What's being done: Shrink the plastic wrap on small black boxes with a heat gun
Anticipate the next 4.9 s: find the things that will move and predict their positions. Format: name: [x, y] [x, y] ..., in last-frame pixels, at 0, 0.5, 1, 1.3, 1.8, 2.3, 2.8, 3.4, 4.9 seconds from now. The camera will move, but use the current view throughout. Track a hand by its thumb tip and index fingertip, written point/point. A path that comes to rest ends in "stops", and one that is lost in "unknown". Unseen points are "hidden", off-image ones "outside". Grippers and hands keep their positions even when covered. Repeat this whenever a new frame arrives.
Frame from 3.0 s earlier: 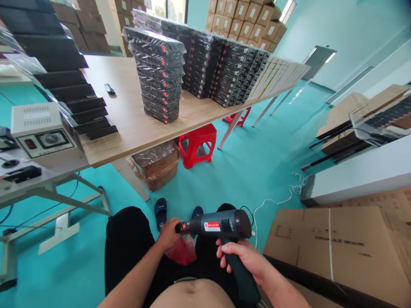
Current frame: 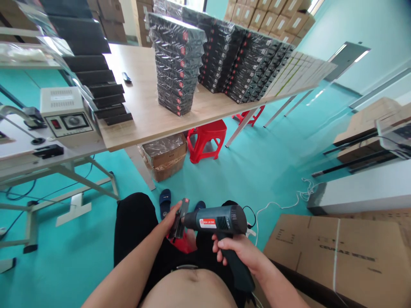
small black box in plastic wrap: hidden [172, 210] [174, 210] [173, 204] [173, 202] [180, 211] [180, 214] [176, 207] [177, 212]
dark teal heat gun: [218, 222] [217, 217] [207, 206] [208, 216] [226, 213] [235, 209] [223, 203] [206, 227] [211, 210]
right hand: [220, 243]/[214, 239] [220, 235]/[214, 232] [208, 219]/[203, 216] [211, 231]/[205, 227] [225, 231]/[219, 227] [234, 221]/[227, 217] [223, 217]/[216, 215] [213, 246]/[209, 245] [212, 234]/[206, 230]

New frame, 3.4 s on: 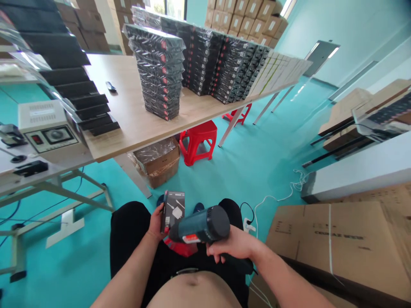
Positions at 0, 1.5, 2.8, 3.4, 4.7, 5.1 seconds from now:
dark teal heat gun: [203, 228] [207, 210] [213, 228] [216, 216] [214, 218] [216, 211]
left hand: [168, 205]/[177, 204] [171, 206]/[180, 207] [166, 203]/[175, 203] [162, 202]/[170, 202] stops
right hand: [211, 245]/[207, 245] [208, 233]/[203, 230] [221, 246]/[214, 242] [213, 235]/[207, 232] [212, 238]/[207, 235] [216, 227]/[211, 224]

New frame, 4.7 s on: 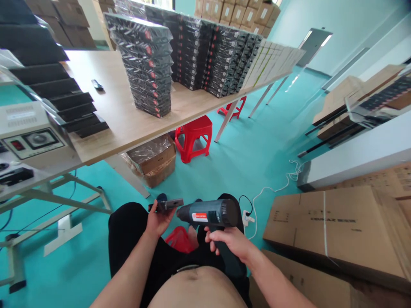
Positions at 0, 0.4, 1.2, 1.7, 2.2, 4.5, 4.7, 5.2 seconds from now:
small black box in plastic wrap: [169, 205] [165, 205] [165, 207] [168, 206] hidden hidden [174, 218] [171, 214]
dark teal heat gun: [211, 215] [213, 207] [203, 209] [216, 208] [220, 208] [220, 198] [216, 203] [212, 200]
right hand: [209, 235]/[205, 232] [212, 223]/[208, 220] [200, 229]/[195, 226] [214, 226]/[210, 224] [221, 222]/[215, 221] [219, 213]/[213, 212] [217, 222]/[211, 220] [211, 222]/[206, 220]

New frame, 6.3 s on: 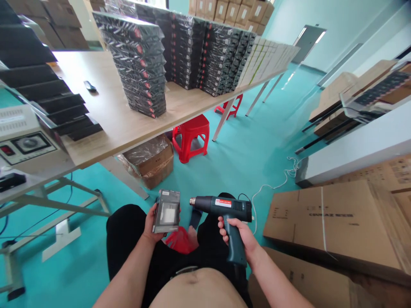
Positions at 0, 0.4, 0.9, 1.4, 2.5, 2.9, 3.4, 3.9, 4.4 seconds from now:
small black box in plastic wrap: [167, 211] [169, 214] [169, 217] [166, 213] [168, 212] [167, 211] [168, 215] [164, 209] [155, 208]
dark teal heat gun: [225, 208] [219, 203] [205, 197] [194, 210] [206, 204] [203, 217] [192, 195] [202, 211] [200, 207]
left hand: [158, 205]/[174, 202] [163, 206]/[177, 205] [165, 205]/[176, 206] [163, 205]/[172, 203] [160, 205]/[169, 204] [160, 205]/[170, 202] [161, 205]/[170, 204] [158, 203]/[167, 200] [153, 202]/[163, 202]
right hand: [227, 220]/[220, 219] [221, 215]/[214, 213] [208, 215]/[201, 213] [199, 230]/[195, 229] [211, 225]/[207, 224] [209, 239]/[204, 237] [200, 216]/[196, 213] [210, 227]/[206, 225] [203, 225]/[198, 222]

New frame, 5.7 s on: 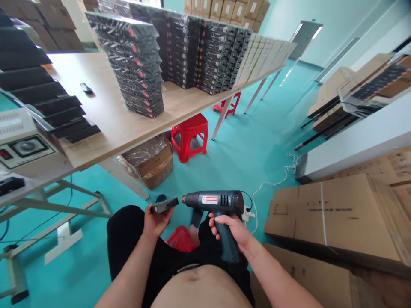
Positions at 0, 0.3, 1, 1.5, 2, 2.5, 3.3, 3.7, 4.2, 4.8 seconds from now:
small black box in plastic wrap: [164, 206] [164, 206] [162, 206] [163, 208] [171, 215] [173, 213] [176, 210] [178, 210] [173, 215] [164, 216]
dark teal heat gun: [216, 203] [213, 203] [225, 211] [220, 214] [219, 215] [220, 201] [224, 214] [224, 209] [219, 201] [219, 219]
right hand: [217, 218]/[211, 216] [212, 219]/[207, 217] [227, 229]/[220, 226] [222, 234]/[215, 230] [222, 232]/[215, 229] [222, 217]/[215, 215] [227, 233]/[221, 231] [226, 226]/[220, 224] [222, 217]/[216, 216] [227, 240]/[219, 237]

